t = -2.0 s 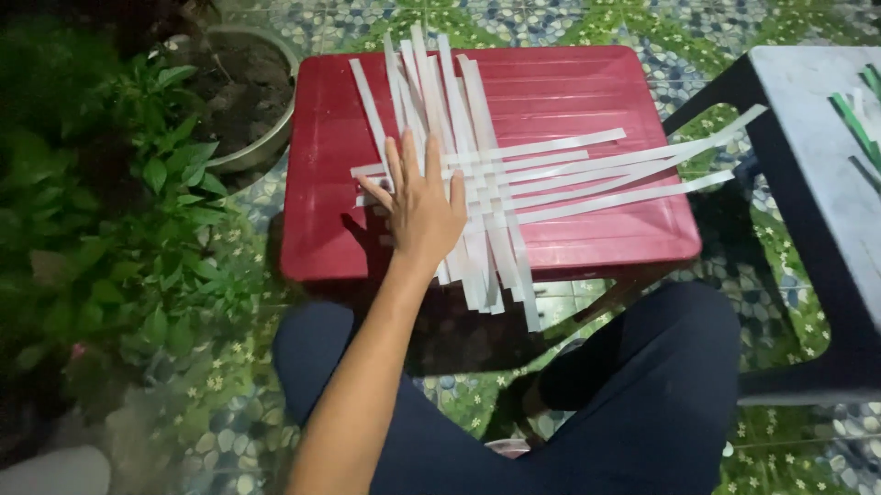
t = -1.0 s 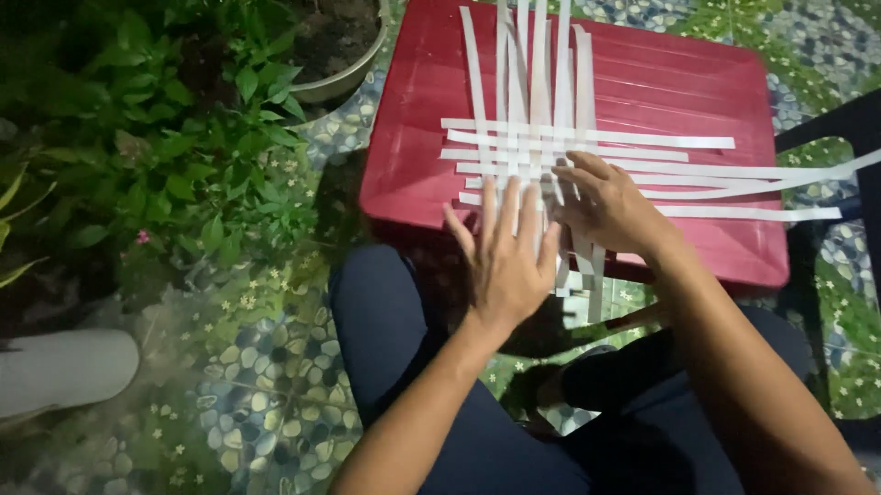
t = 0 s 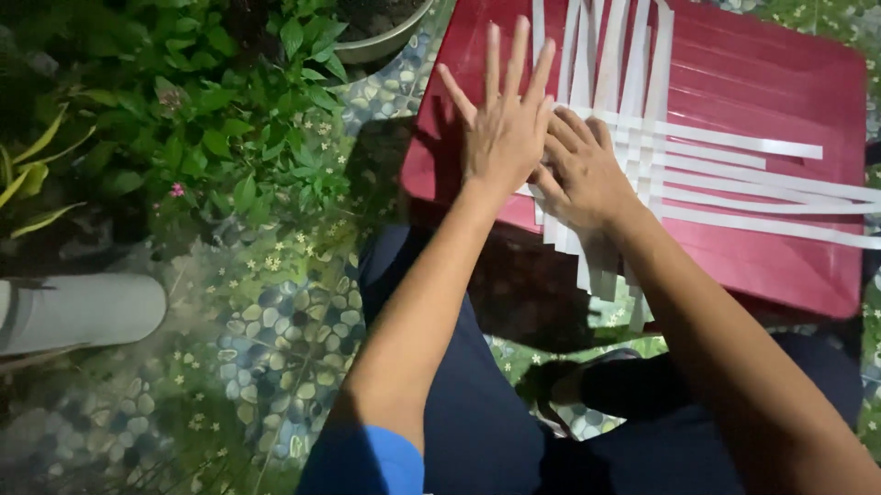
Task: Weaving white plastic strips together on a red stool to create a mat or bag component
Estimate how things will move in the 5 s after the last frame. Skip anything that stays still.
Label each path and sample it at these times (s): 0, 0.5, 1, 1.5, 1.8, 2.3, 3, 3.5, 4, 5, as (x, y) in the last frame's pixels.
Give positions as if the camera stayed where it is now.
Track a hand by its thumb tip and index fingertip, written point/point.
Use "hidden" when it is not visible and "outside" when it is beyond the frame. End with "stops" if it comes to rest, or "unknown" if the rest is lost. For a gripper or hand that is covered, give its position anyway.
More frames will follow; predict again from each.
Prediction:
left hand: (554, 94)/(552, 38) (526, 122)/(520, 84) (560, 134)/(554, 78) (616, 233)/(583, 122) (611, 228)/(585, 104) (604, 230)/(576, 110) (603, 228)/(592, 119) (605, 215)/(591, 118) (603, 204)/(591, 115) (606, 231)/(592, 113)
right hand: (532, 166)/(523, 136) (542, 165)/(542, 139) (636, 217)/(650, 121) (632, 232)/(634, 122) (635, 228)/(639, 117) (629, 232)/(626, 132) (628, 227)/(638, 132) (632, 229)/(640, 135) (631, 221)/(644, 135) (637, 222)/(638, 134)

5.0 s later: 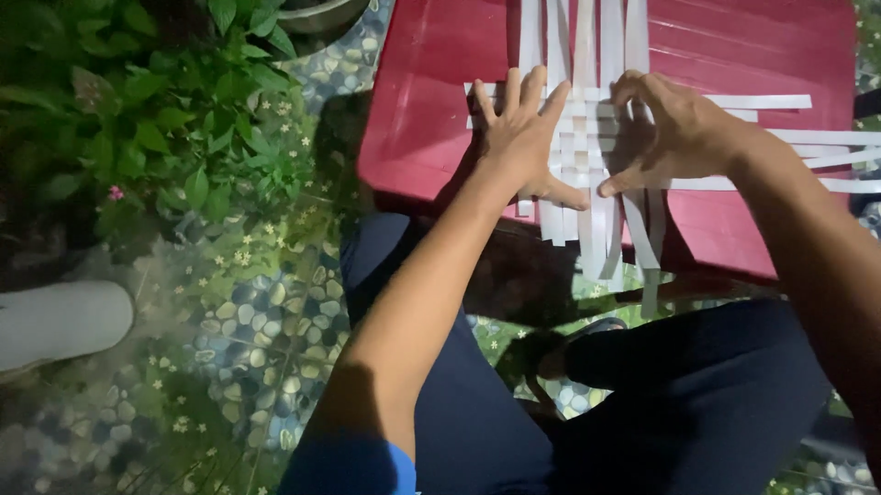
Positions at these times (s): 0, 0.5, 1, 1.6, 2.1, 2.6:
left hand: (586, 210)/(565, 79) (589, 201)/(567, 80) (597, 190)/(566, 74) stops

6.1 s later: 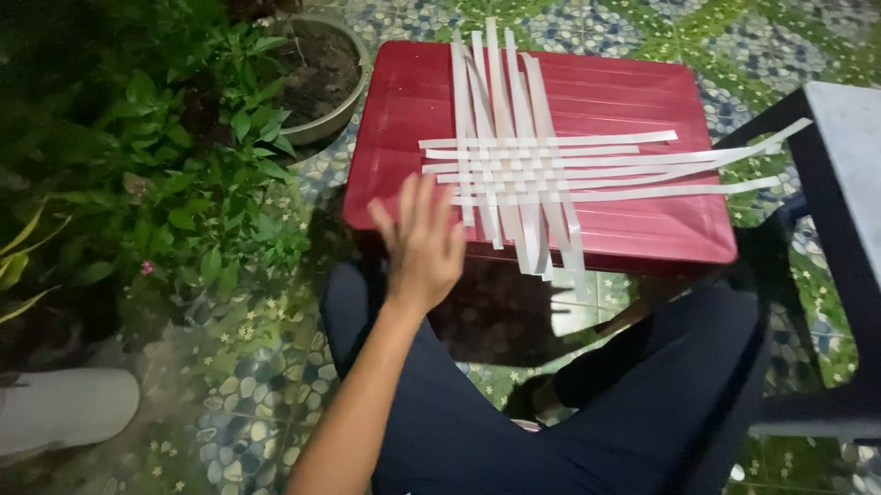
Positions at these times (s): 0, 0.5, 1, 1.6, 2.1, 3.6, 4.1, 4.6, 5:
single white plastic strip: hidden (664, 212) (648, 174) (644, 181) (651, 173) (630, 212) (615, 203) (692, 224) (727, 287)
left hand: (459, 222)/(451, 184) (512, 221)/(477, 166) (519, 205)/(474, 161) (516, 197)/(469, 160) (516, 191)/(470, 159) (548, 149)/(540, 125) stops

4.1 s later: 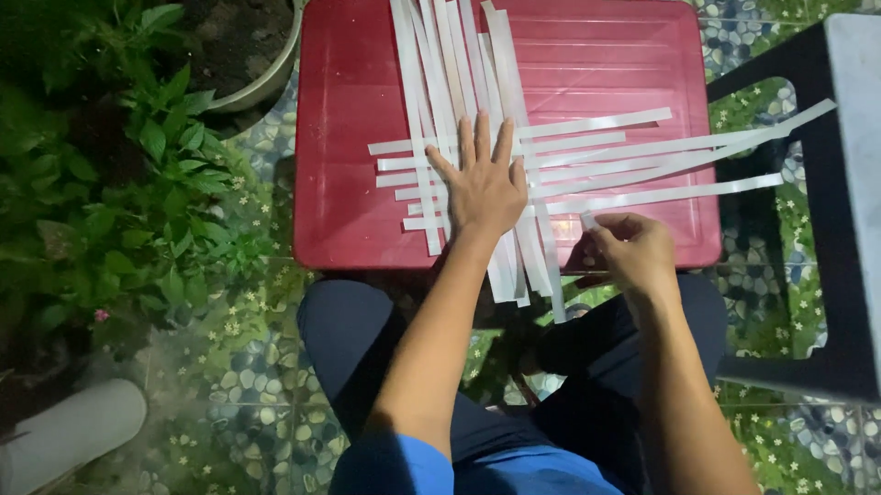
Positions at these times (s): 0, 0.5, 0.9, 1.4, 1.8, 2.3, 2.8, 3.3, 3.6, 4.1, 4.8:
single white plastic strip: (593, 231) (677, 231) (708, 298) (646, 316) (632, 318) (612, 323) (608, 323) (610, 231) (619, 219) (621, 307) (584, 305)
right hand: (578, 230)/(584, 222) (680, 219)/(682, 205) (709, 212)/(712, 206) (608, 215)/(617, 196) (587, 210)/(593, 219) (571, 209)/(573, 223) (568, 228)/(574, 222) (615, 220)/(621, 218) (634, 214)/(635, 211) (595, 222)/(604, 206) (565, 210)/(587, 197)

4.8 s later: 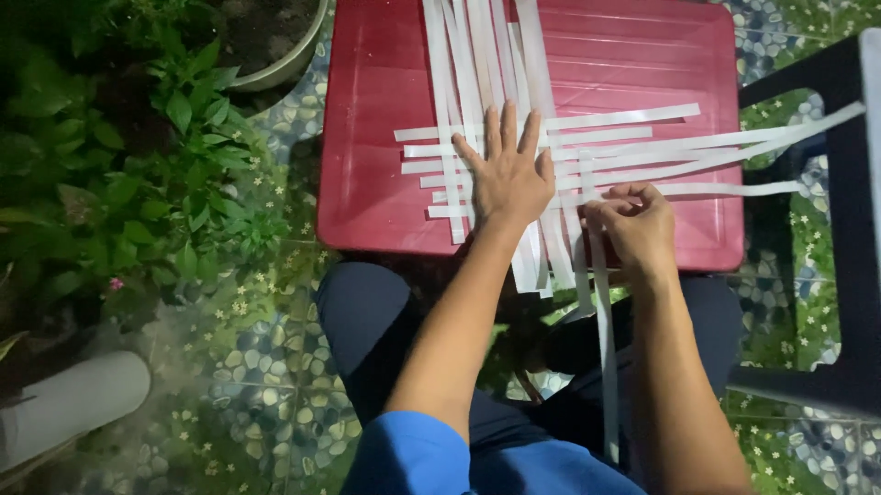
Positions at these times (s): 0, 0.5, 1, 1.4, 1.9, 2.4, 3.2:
single white plastic strip: (603, 302) (598, 296) (604, 292) (608, 300) (607, 290) (610, 285) (624, 283)
right hand: (590, 207)/(612, 195) (595, 245)/(632, 209) (586, 291)/(604, 282) (619, 233)/(634, 220) (591, 151)/(589, 122) (586, 148)/(589, 129) (596, 136)/(588, 124)

